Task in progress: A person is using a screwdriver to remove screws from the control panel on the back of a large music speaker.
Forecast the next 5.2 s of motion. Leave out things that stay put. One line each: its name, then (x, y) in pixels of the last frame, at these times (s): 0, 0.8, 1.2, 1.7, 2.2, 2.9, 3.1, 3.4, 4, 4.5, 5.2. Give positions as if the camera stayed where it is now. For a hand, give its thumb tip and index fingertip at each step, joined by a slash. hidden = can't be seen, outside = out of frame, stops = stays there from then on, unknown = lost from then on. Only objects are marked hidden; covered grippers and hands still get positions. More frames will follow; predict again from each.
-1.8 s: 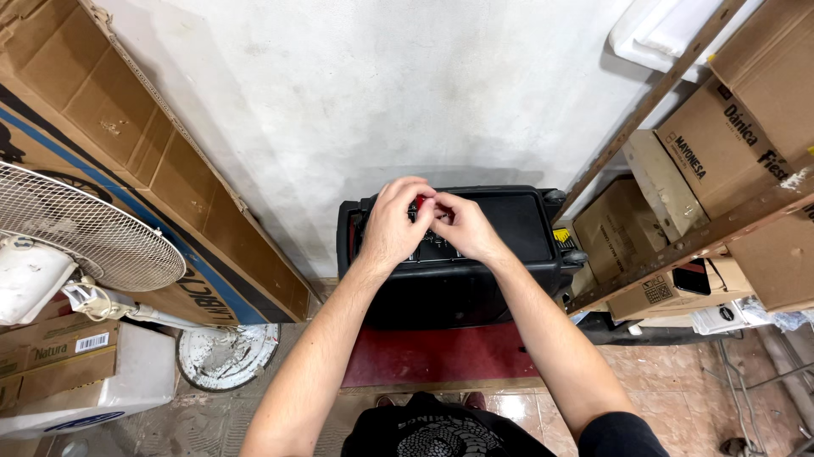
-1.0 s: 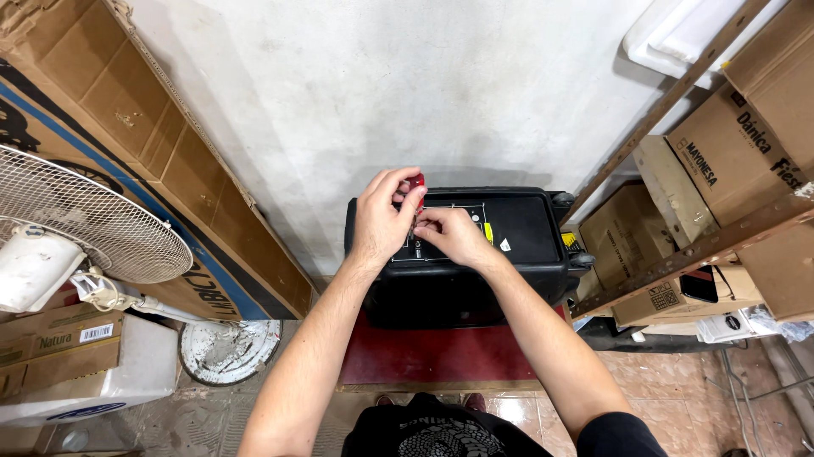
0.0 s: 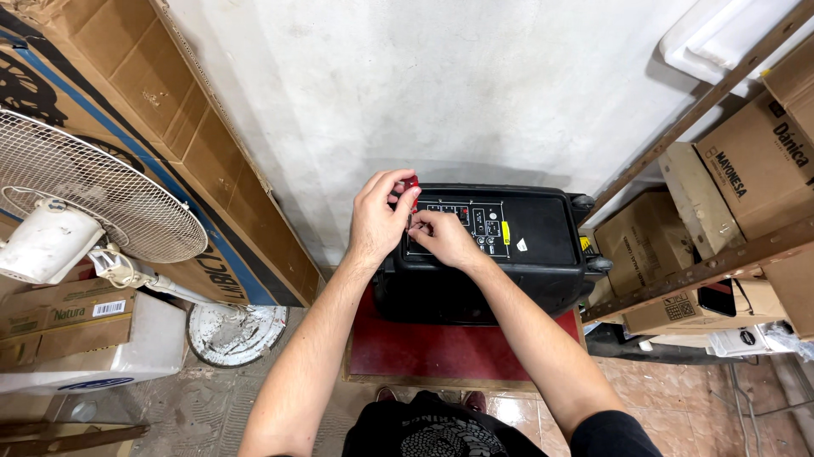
left hand: (416, 188)/(413, 173) (425, 192)/(424, 185) stops
right hand: (413, 233)/(409, 228) (411, 204)/(410, 192) (413, 214)/(413, 194) (408, 214)/(409, 194) (409, 213)/(405, 193) (412, 212)/(410, 200) (414, 216)/(417, 204) (414, 217)/(418, 199) (414, 217)/(410, 202) stops

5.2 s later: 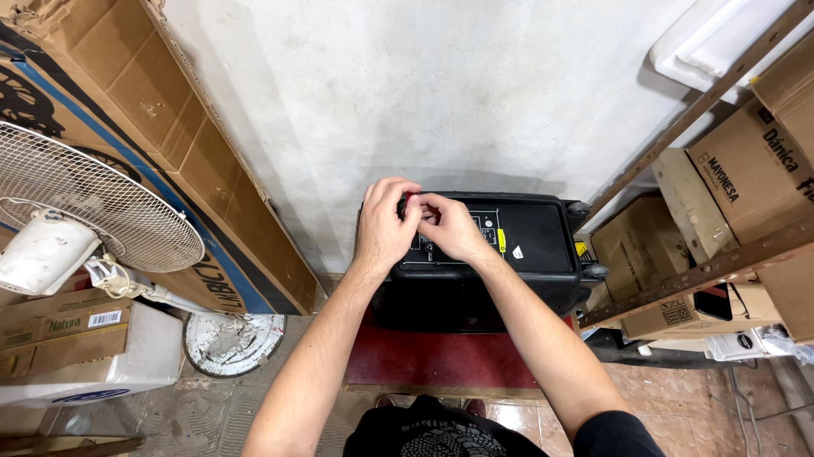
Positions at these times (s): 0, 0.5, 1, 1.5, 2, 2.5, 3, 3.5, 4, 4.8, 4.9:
red-handled screwdriver: (412, 206) (414, 205) (416, 204) (464, 172) (514, 150) (503, 155) (501, 158) stops
left hand: (414, 198)/(417, 189) (421, 202)/(418, 190) (422, 207)/(422, 184) (474, 164)/(475, 141) (531, 135)/(534, 112) (517, 140)/(516, 120) (515, 143)/(515, 123) (513, 144)/(512, 124) (516, 146)/(516, 126) (516, 150)/(513, 131) (519, 151)/(514, 133)
right hand: (409, 223)/(408, 206) (408, 222)/(413, 212) (415, 213)/(416, 214) (465, 218)/(458, 210) (502, 200)/(497, 192) (494, 199)/(492, 194) stops

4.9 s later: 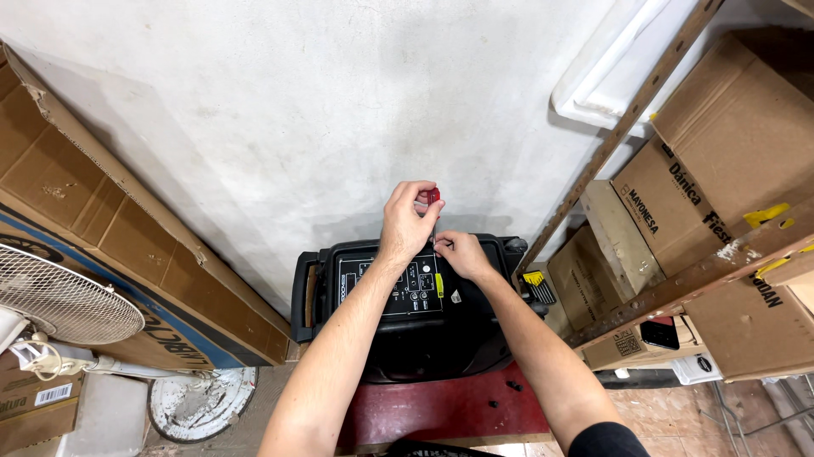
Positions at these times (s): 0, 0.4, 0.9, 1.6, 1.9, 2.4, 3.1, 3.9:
left hand: (441, 201)/(433, 184) (440, 201)/(432, 184) (438, 202)/(438, 184) (444, 198)/(440, 189) (448, 202)/(442, 190) (442, 198)/(442, 188) (443, 199)/(438, 193) (445, 200)/(446, 196)
right hand: (438, 248)/(433, 241) (436, 246)/(431, 245) (438, 235)/(436, 220) (438, 210)/(436, 190) (438, 212)/(439, 193) (438, 212)/(437, 195) (431, 217)/(434, 200) (435, 215)/(442, 201)

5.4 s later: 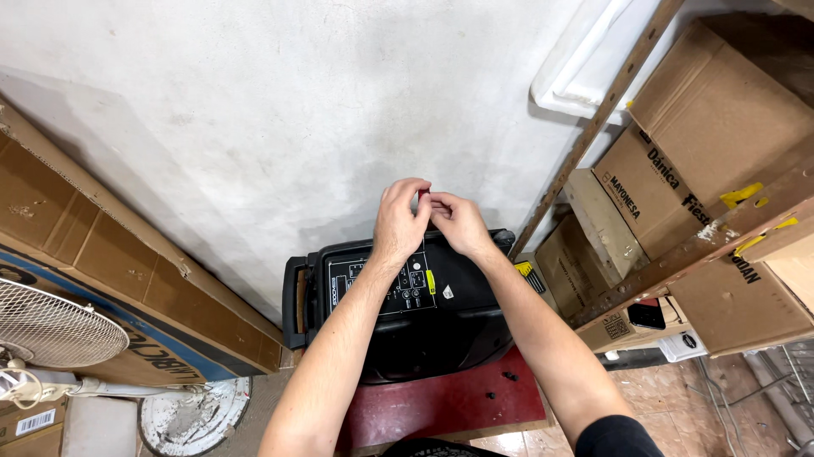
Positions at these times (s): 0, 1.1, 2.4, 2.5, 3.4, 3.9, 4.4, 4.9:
red-handled screwdriver: (424, 203) (424, 204) (428, 202) (425, 202) (415, 205) (393, 206) stops
left hand: (427, 196)/(429, 185) (431, 201)/(427, 190) (432, 201)/(428, 186) (426, 199)/(430, 188) (423, 199)/(420, 181) (398, 194)/(393, 177) stops
right hand: (426, 213)/(420, 198) (422, 211)/(423, 197) (422, 212)/(431, 205) (417, 214)/(424, 202) (416, 226)/(418, 213) (395, 231)/(393, 229) stops

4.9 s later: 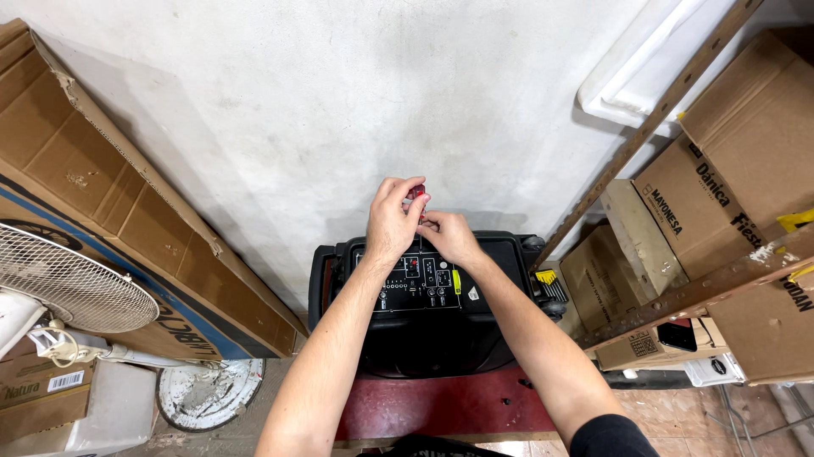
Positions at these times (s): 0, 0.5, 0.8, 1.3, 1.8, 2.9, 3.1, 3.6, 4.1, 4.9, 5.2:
red-handled screwdriver: (418, 204) (418, 209) (423, 209) (422, 204) (420, 205) (424, 214) (423, 214) (420, 217) (425, 222) stops
left hand: (427, 196)/(423, 178) (426, 197)/(423, 180) (425, 198)/(430, 181) (426, 198)/(429, 183) (423, 195)/(427, 186) (410, 256)/(401, 239) (413, 287)/(393, 259) (410, 290)/(391, 264) stops
right hand: (418, 230)/(417, 227) (419, 242)/(416, 240) (416, 231)/(414, 213) (420, 205)/(425, 190) (417, 214)/(416, 198) (428, 207)/(416, 181) (426, 199)/(419, 187) (418, 205)/(416, 200) (421, 215)/(428, 206) (426, 211)/(426, 202) (424, 219)/(427, 210)

